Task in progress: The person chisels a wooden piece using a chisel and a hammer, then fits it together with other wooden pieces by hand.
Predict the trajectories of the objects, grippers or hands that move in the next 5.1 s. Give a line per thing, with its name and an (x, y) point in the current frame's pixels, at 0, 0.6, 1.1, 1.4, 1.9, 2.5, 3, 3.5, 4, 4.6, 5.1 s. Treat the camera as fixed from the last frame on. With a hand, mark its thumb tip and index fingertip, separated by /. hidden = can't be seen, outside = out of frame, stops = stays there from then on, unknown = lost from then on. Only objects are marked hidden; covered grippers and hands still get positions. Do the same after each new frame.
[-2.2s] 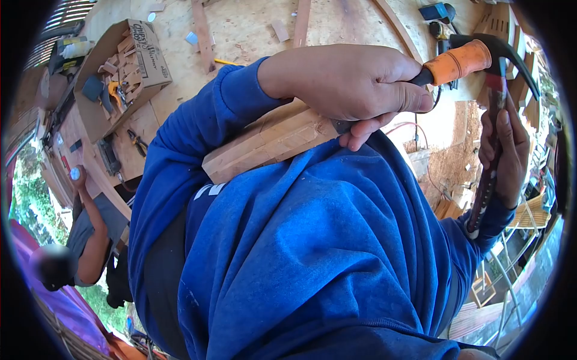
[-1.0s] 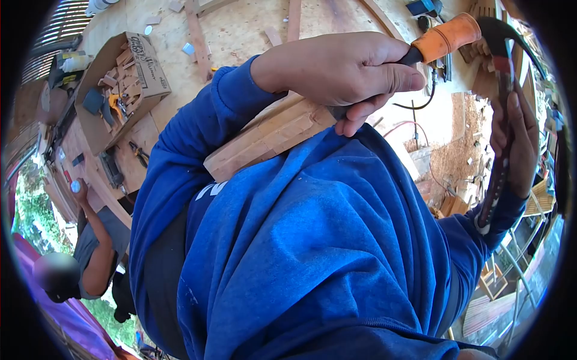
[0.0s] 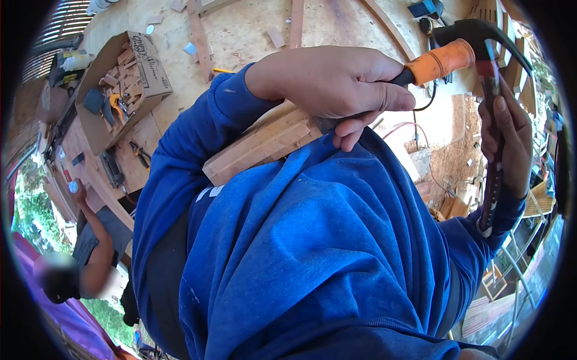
orange-handled chisel: (406, 76) outside (245, 40) (230, 21) stops
claw hammer: (494, 121) (425, 73) (380, 67) stops
wide angled wooden piece with tenon: (266, 144) (266, 144) (266, 144) (266, 144) (274, 109) (234, 133) (234, 118) (234, 122) (229, 136) (286, 110) (278, 140)
left hand: (412, 103)/(379, 116) outside (248, 56)/(251, 49) (213, 33)/(184, 13) (249, 158)/(230, 111) outside outside outside outside outside/(239, 349) (224, 158)/(220, 119)
right hand: (503, 100)/(495, 74) (422, 76)/(431, 59) (369, 83)/(336, 43) (299, 161)/(292, 101) (353, 277)/(365, 267) (286, 122)/(274, 80) (279, 96)/(268, 60) (286, 92)/(272, 57) (285, 115)/(273, 79) (300, 139)/(293, 57) (332, 134)/(325, 105)

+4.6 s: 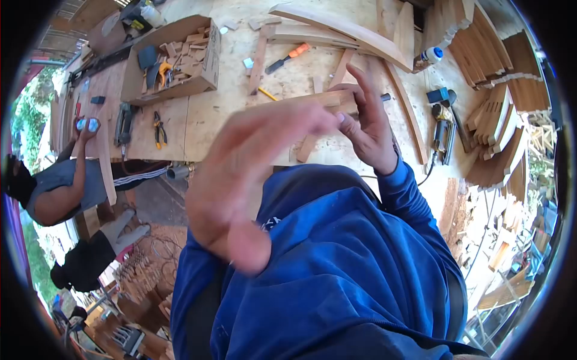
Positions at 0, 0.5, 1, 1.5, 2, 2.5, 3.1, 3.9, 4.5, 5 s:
claw hammer: (386, 97) (386, 97) (386, 97) (386, 97) (385, 119) (277, 92) (256, 100) stops
wide angled wooden piece with tenon: (329, 102) (324, 115) (326, 127) (352, 129) (299, 148) (293, 167) (334, 143) (392, 64) (392, 117) (431, 111)
left hand: (251, 256)/(321, 104) (283, 105)/(284, 90) (285, 124)/(289, 116) (295, 145)/(276, 113) (290, 150)/(269, 117) (291, 169)/(281, 140) (313, 126)/(311, 141) (360, 10)/(402, 26) (377, 140)/(384, 111) (414, 104)/(373, 69)
right hand: (336, 116)/(346, 70) (356, 120)/(357, 100) (356, 126)/(346, 118) (371, 97)/(379, 81) (384, 123)/(385, 118) (271, 101)/(264, 95) (394, 161)/(394, 156) (377, 168)/(407, 124) (400, 142)/(405, 122) (423, 101)/(412, 72)

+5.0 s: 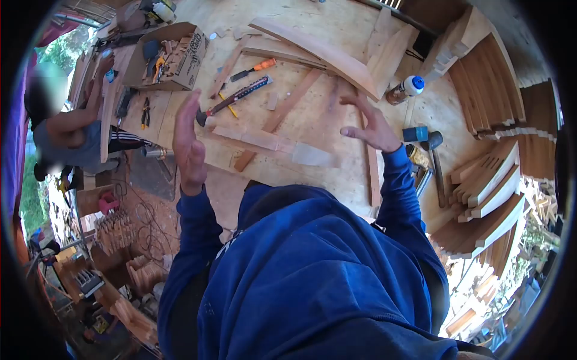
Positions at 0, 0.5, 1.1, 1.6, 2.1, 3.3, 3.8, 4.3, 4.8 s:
wide angled wooden piece with tenon: (275, 147) (267, 116) (241, 138) (218, 147) (226, 142) (252, 139) (250, 137) (273, 125) (276, 123)
long curved wooden piece with angled end: (325, 54) (319, 48) (306, 56) (290, 88) (292, 84) (313, 104) (310, 107) (292, 78) (294, 58)
left hand: (195, 140)/(197, 104) (248, 123)/(239, 101) (227, 139)/(231, 117) (193, 113)/(188, 82) (200, 111)/(195, 74) (204, 115)/(205, 77) (206, 116)/(205, 78) (221, 119)/(222, 87) (213, 115)/(215, 82)
right hand: (343, 134)/(345, 99) (349, 72)/(353, 54) (332, 138)/(310, 44) (340, 150)/(305, 110) (360, 147)/(305, 118) (300, 152)/(326, 115) (300, 154)/(325, 120) (351, 139)/(363, 141) (331, 121)/(344, 122)

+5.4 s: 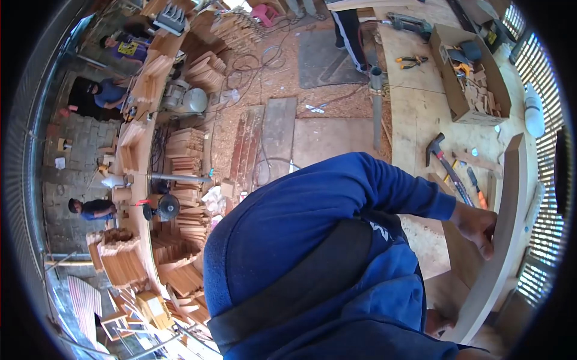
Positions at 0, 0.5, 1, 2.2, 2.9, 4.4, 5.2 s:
wide angled wooden piece with tenon: (453, 265) (457, 273) (456, 280) (455, 278) (460, 284) (460, 279) (456, 280)
long curved wooden piece with angled end: (500, 256) (473, 305) (458, 321) (451, 332) (474, 295) (473, 302) (453, 335)
left hand: (486, 263)/(499, 253) (485, 245)/(502, 232) (489, 233)/(506, 228) (488, 236)/(502, 231) (483, 242)/(504, 219) (491, 234)/(501, 228) (492, 244)/(503, 239)
right hand: (456, 286)/(458, 294) (444, 332)/(459, 326) (444, 334)/(457, 330) (443, 330)/(455, 328) (448, 313)/(457, 321) (446, 308)/(458, 319) (488, 315)/(486, 306)

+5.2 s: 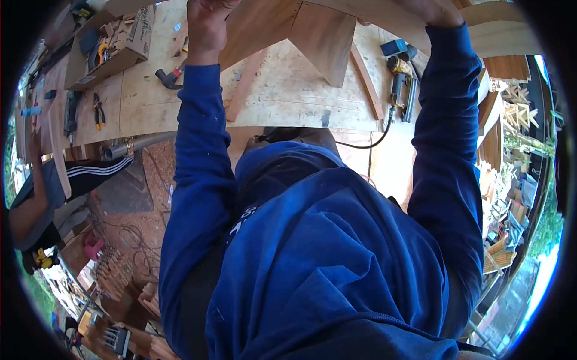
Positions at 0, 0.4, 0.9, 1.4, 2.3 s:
wide angled wooden piece with tenon: (296, 31) (289, 31) (292, 25) (298, 24) (311, 6)
long curved wooden piece with angled end: (383, 16) outside outside outside outside
left hand: outside outside outside (247, 2)/outside (280, 5)/outside

